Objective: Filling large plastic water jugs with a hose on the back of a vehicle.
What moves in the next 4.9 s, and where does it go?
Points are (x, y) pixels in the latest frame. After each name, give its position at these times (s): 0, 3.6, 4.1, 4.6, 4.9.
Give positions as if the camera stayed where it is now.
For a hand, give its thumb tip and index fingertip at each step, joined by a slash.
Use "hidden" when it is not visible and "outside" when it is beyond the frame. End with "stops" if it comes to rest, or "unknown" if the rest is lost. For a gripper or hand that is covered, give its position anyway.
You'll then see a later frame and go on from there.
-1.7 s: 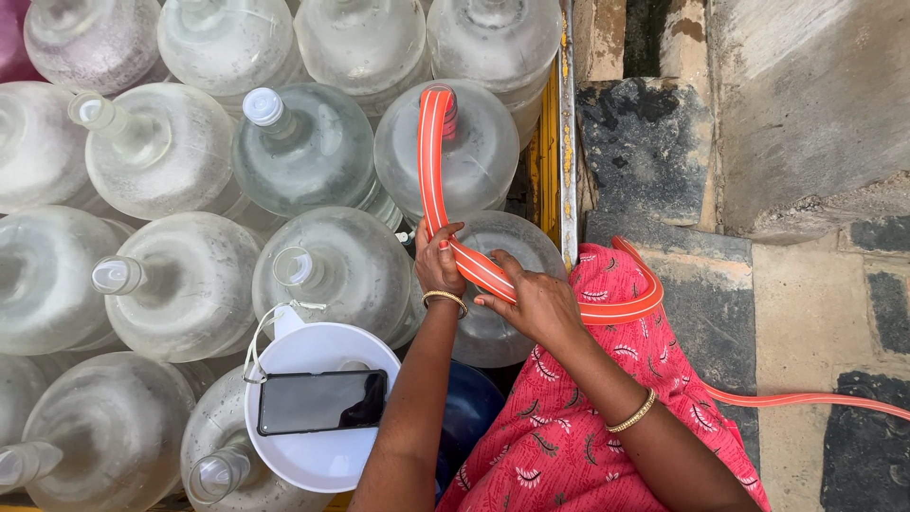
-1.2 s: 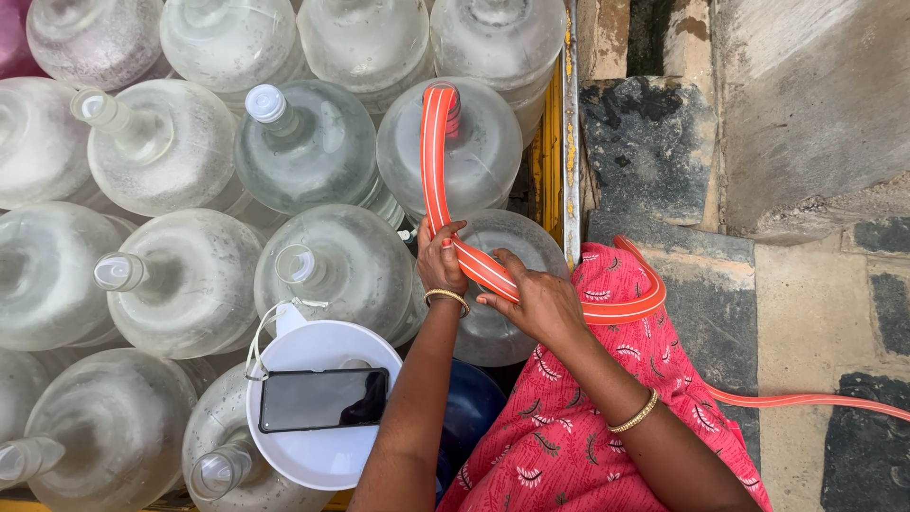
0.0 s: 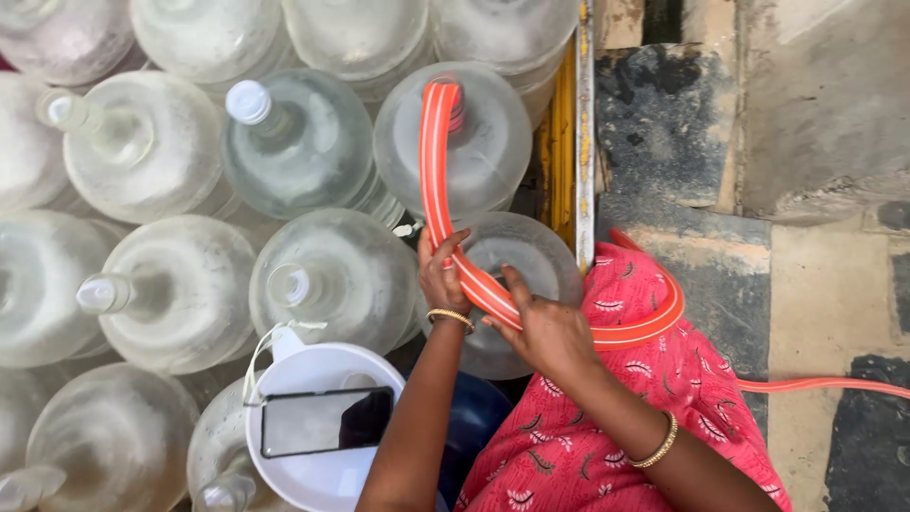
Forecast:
orange hose with white stripes: (485, 292) hidden (532, 237) (521, 245) (534, 244)

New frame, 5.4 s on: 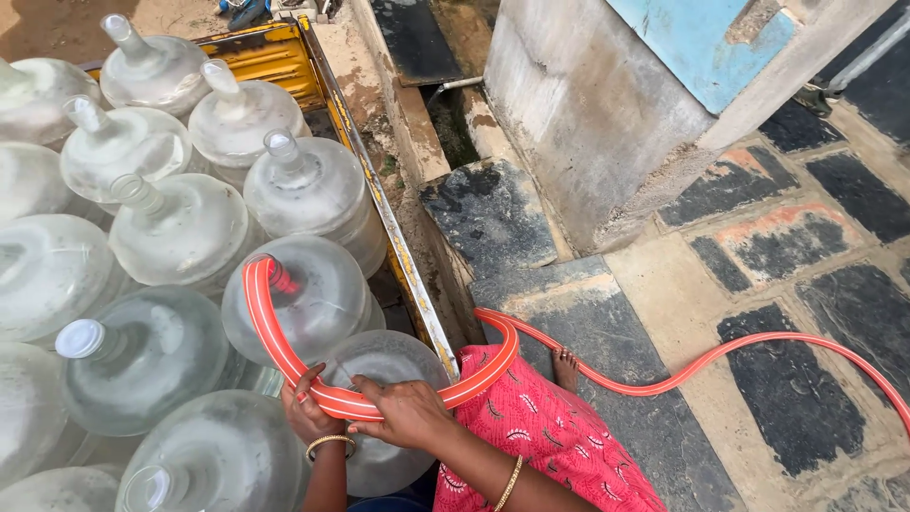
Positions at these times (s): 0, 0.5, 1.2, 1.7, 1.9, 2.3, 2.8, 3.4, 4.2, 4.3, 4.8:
orange hose with white stripes: (344, 404) (348, 403) (345, 407) (347, 412) (348, 410) (347, 412) (348, 411) (348, 410) (345, 412) (346, 414) (349, 429)
right hand: (350, 435)/(359, 375) (352, 432)/(358, 373) (348, 438)/(356, 376) (353, 442)/(361, 381) (353, 442)/(361, 381) (351, 443)/(361, 383) (354, 442)/(360, 382) (353, 438)/(362, 378) (356, 439)/(365, 377) (356, 439)/(366, 376) (362, 460)/(360, 400)

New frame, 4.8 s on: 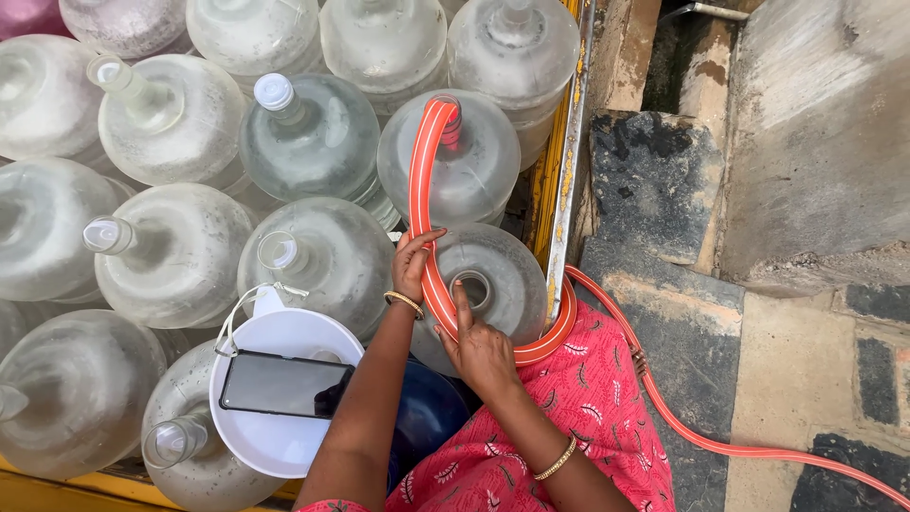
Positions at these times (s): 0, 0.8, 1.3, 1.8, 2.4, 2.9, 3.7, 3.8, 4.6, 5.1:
left hand: (423, 253)/(440, 232) (425, 249)/(410, 229) (438, 241)/(422, 220) stops

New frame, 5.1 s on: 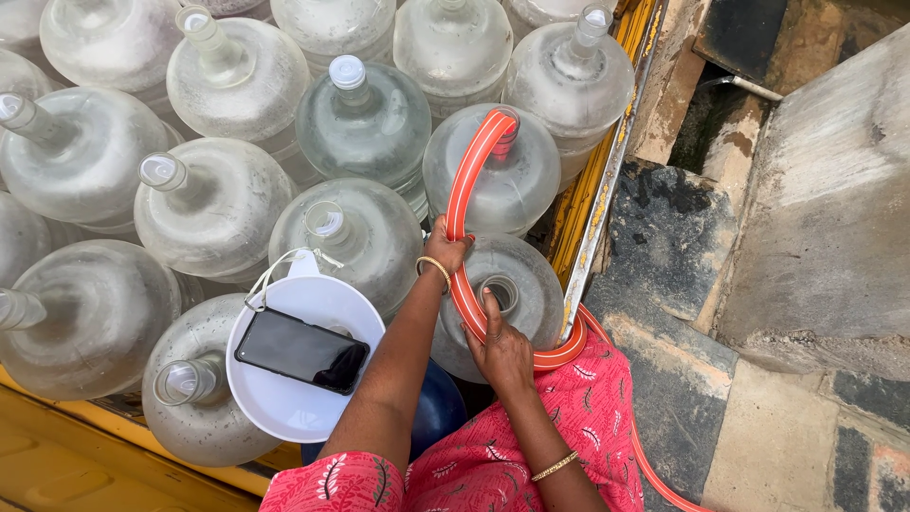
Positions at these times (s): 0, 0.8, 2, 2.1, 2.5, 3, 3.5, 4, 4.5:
left hand: (471, 239)/(460, 228) (469, 237)/(456, 225) (461, 252)/(454, 237) (460, 253)/(454, 237) (456, 251)/(448, 233) stops
right hand: (466, 328)/(493, 289) (509, 369)/(536, 351) (498, 363)/(498, 316) (499, 362)/(499, 316) (493, 357)/(504, 316) stops

